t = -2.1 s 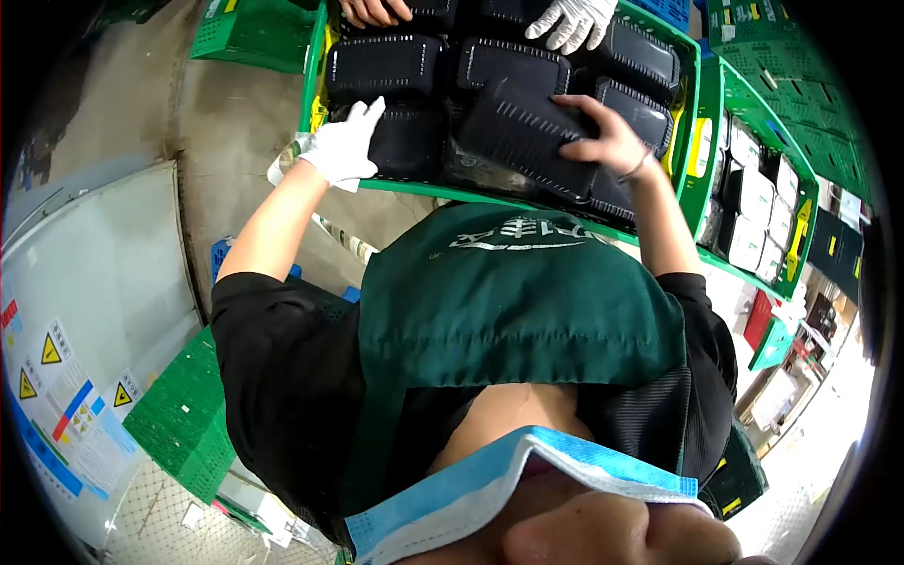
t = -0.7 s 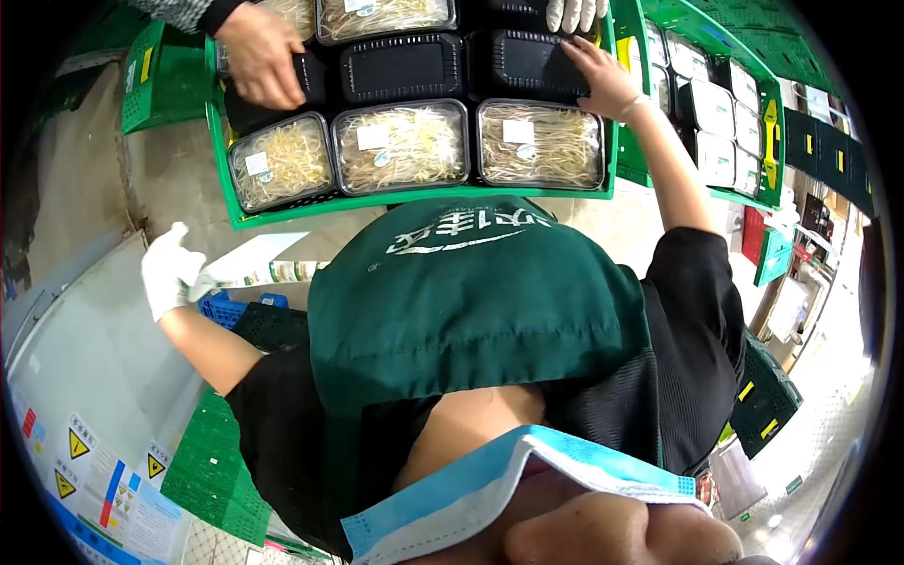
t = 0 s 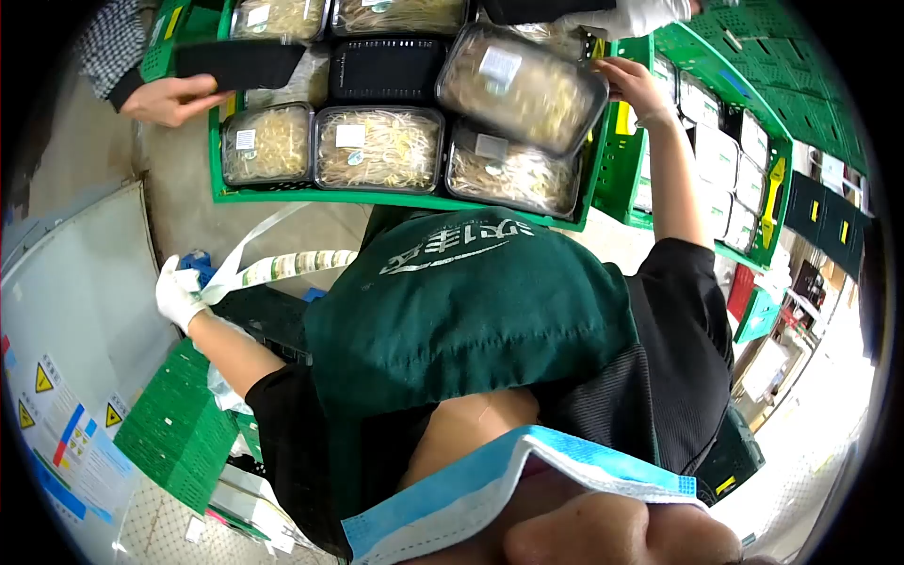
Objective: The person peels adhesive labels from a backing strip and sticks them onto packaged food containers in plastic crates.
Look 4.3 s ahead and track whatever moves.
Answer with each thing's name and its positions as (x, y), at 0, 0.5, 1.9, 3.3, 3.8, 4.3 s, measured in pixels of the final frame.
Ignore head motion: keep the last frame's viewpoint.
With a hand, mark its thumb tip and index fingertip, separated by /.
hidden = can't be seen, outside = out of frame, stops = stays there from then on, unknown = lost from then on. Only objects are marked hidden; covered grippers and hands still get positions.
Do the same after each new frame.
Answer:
label backing strip: (268, 264) (213, 379) (211, 257) (231, 161) (245, 162) (314, 160)
left hand: (171, 263)/(177, 256) (114, 436)/(106, 427) (204, 263)/(207, 243) (223, 182)/(227, 176) (244, 159)/(247, 150) (306, 146)/(308, 148)
right hand: (598, 64)/(588, 67) (525, 121)/(524, 88) (264, 134)/(269, 110) (275, 2)/outside (264, 145)/(256, 125) (325, 139)/(327, 127)

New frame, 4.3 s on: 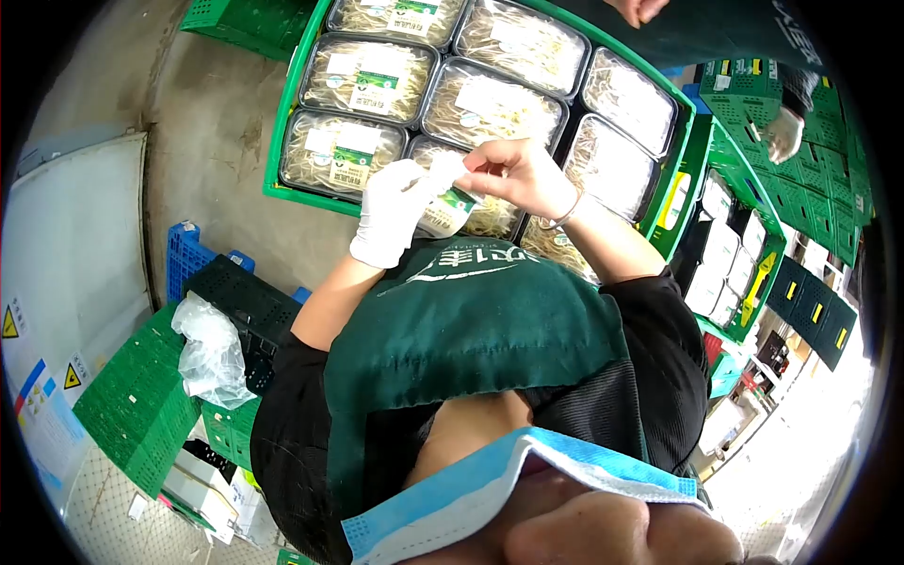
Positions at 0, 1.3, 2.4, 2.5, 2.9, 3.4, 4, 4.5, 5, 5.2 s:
label backing strip: (444, 202) (396, 257) (359, 263) (371, 270) (512, 312) (518, 282) (579, 286) (576, 296) (549, 260) (520, 265)
left hand: (435, 183)/(433, 184) (382, 232)/(389, 227) (329, 285)/(332, 274) (341, 292)/(344, 279) (503, 302)/(508, 293) (518, 293)/(506, 279) (570, 299)/(563, 289) (568, 280)/(571, 259) (543, 276)/(540, 261) (512, 295)/(510, 263)
right hand: (467, 187)/(468, 174) (420, 227)/(419, 215) (475, 199)/(493, 178) (476, 206)/(500, 178) (524, 316)/(526, 300) (610, 252)/(630, 230) (664, 219)/(671, 205) (615, 285)/(617, 261) (657, 116)/(670, 103) (641, 126)/(660, 94)

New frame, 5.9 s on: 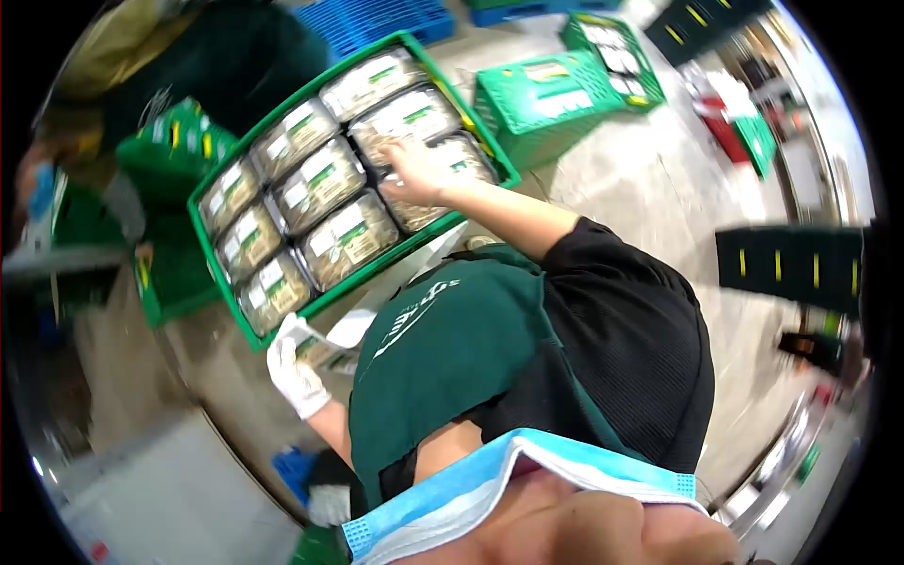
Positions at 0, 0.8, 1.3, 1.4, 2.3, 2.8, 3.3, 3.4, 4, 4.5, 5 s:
label backing strip: (333, 346) (314, 363) (331, 345) (343, 324) (295, 296) (356, 309) (478, 168) (539, 96) (520, 113) (628, 102) (460, 355)
black tray of bean sprouts: (349, 240) (349, 240) (349, 240) (349, 240) (354, 238) (361, 227) (552, 157) (600, 111) (572, 68) (577, 68) (592, 77)
black tray of bean sprouts: (405, 123) (405, 123) (405, 123) (405, 123) (447, 113) (508, 114) (680, 53) (678, 40) (581, 27) stops
black tray of bean sprouts: (445, 177) (445, 177) (445, 177) (445, 177) (478, 185) (546, 177) (680, 112) (684, 89) (610, 50) stops
black tray of bean sprouts: (319, 184) (319, 184) (319, 184) (319, 184) (318, 184) (325, 173) (466, 83) (526, 44) (541, 40) stops
left hand: (288, 338)/(286, 323) (281, 356)/(279, 342) (283, 304)/(289, 298) (300, 256)/(298, 257) (308, 228)/(301, 237) (303, 189)/(303, 215) (444, 99)/(447, 111) (520, 47)/(521, 57) (554, 61)/(541, 61) (608, 80)/(603, 82) (414, 364)/(410, 359)
right hand: (386, 184)/(387, 149) (433, 144)/(467, 126) (432, 127)/(463, 115) (430, 127)/(457, 116) (513, 135)/(535, 143) (577, 134)/(593, 139) (713, 68)/(717, 82) (702, 44)/(709, 56) (617, 70)/(605, 46) (588, 93)/(571, 82) (479, 326)/(462, 317)

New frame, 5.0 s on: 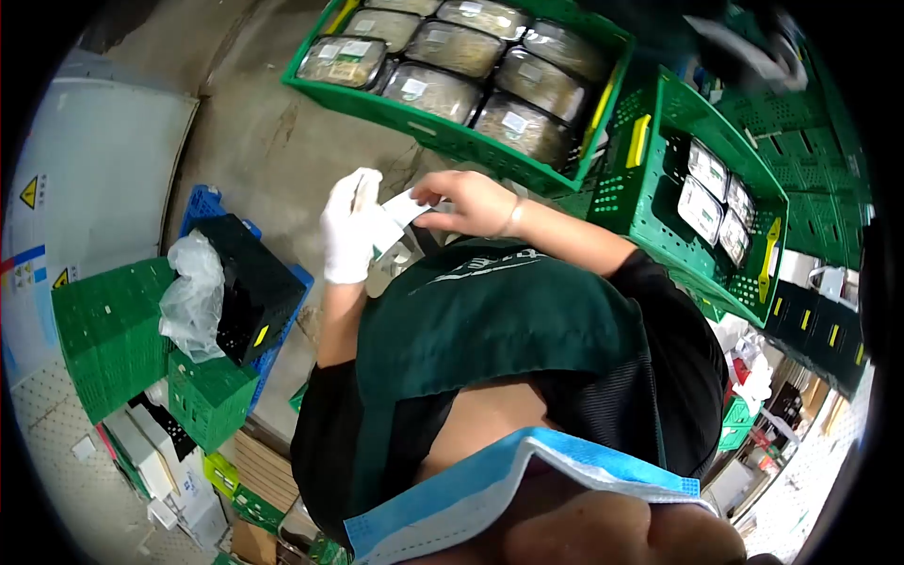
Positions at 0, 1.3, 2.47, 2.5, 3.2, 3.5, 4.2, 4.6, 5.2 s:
label backing strip: (398, 219) (479, 145) (288, 123) (288, 117) (309, 83) (320, 75) (335, 65) (380, 52) (413, 65)
black tray of bean sprouts: (342, 62) (694, 173) hidden hidden hidden hidden hidden hidden hidden
left hand: (363, 186)/(365, 181) (470, 122)/(469, 119) (277, 130)/(283, 123) (279, 123)/(285, 115) (294, 100)/(299, 99) (300, 88)/(306, 82) (322, 70)/(328, 70) (378, 49)/(382, 46) (399, 68)/(400, 67)
right hand: (437, 214)/(434, 196) (712, 194)/(716, 207) (356, 73)/(359, 51) (352, 68)/(356, 44) (376, 26)/(388, 19) (341, 38)/(351, 28) outside (391, 34)/(395, 32) (460, 26)/(466, 21)

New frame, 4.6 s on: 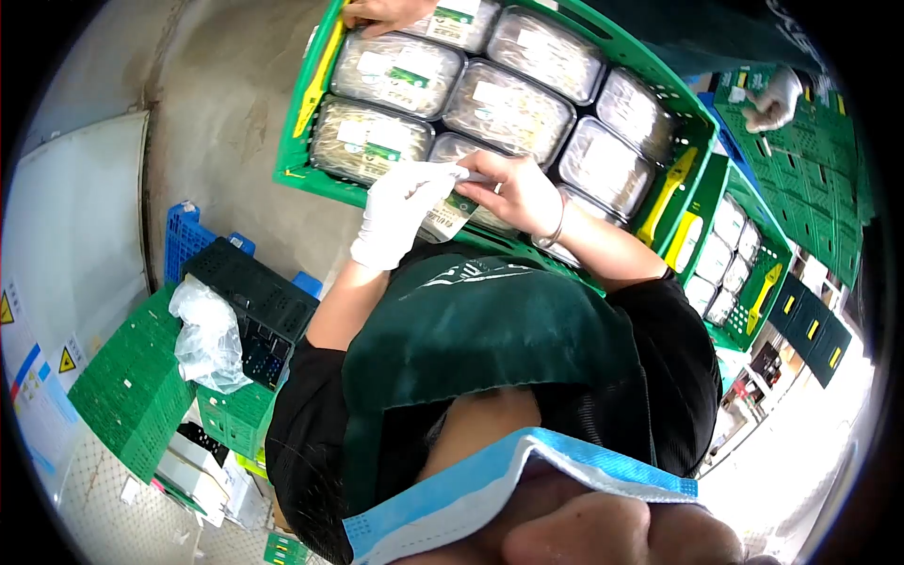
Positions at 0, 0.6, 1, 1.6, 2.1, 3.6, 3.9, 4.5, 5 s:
label backing strip: (449, 209) (486, 206) (510, 268) (449, 271) (442, 286) (546, 300) (527, 256) (555, 284) (495, 245)
left hand: (441, 193)/(442, 177) (471, 220)/(465, 201) (495, 252)/(493, 239) (435, 277)/(437, 264) (427, 303)/(423, 292) (545, 291)/(552, 275) (507, 270)/(506, 257) (559, 267)/(559, 255) (480, 250)/(481, 229)
right hand: (468, 185)/(468, 171) (549, 139)/(552, 117) (524, 266)/(524, 244) (501, 220)/(506, 187) (503, 195)/(518, 184) (564, 298)/(569, 283) (643, 187)/(650, 174) (577, 268)/(578, 255) (661, 131)/(672, 118)

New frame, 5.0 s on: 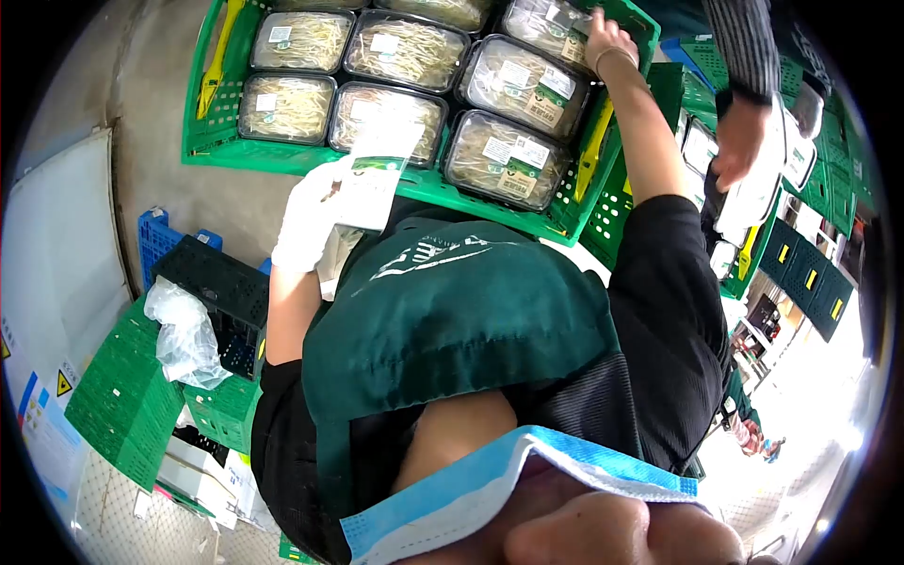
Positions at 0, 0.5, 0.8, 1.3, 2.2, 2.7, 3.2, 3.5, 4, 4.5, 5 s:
label backing strip: (373, 177) (359, 186) (279, 211) (204, 223) (210, 179) (239, 130) (234, 149) (271, 148) (344, 156) (336, 145) (354, 179)
left hand: (352, 185)/(357, 163) (345, 179)/(351, 149) (272, 210)/(274, 198) (191, 246)/(195, 229) (198, 200)/(208, 184) (228, 174)/(231, 167) (215, 174)/(220, 158) (263, 148)/(267, 139) (333, 141)/(335, 137) (317, 153)/(315, 143) (343, 169)/(341, 161)
right hand: (589, 39)/(599, 24) (455, 124)/(450, 93) (275, 174)/(282, 161) (250, 125)/(260, 94) (277, 70)/(290, 35) (258, 42)/(262, 30) (255, 49)/(271, 41) (280, 140)/(278, 129) (348, 128)/(357, 118) (433, 7)/outside (368, 126)/(372, 108)

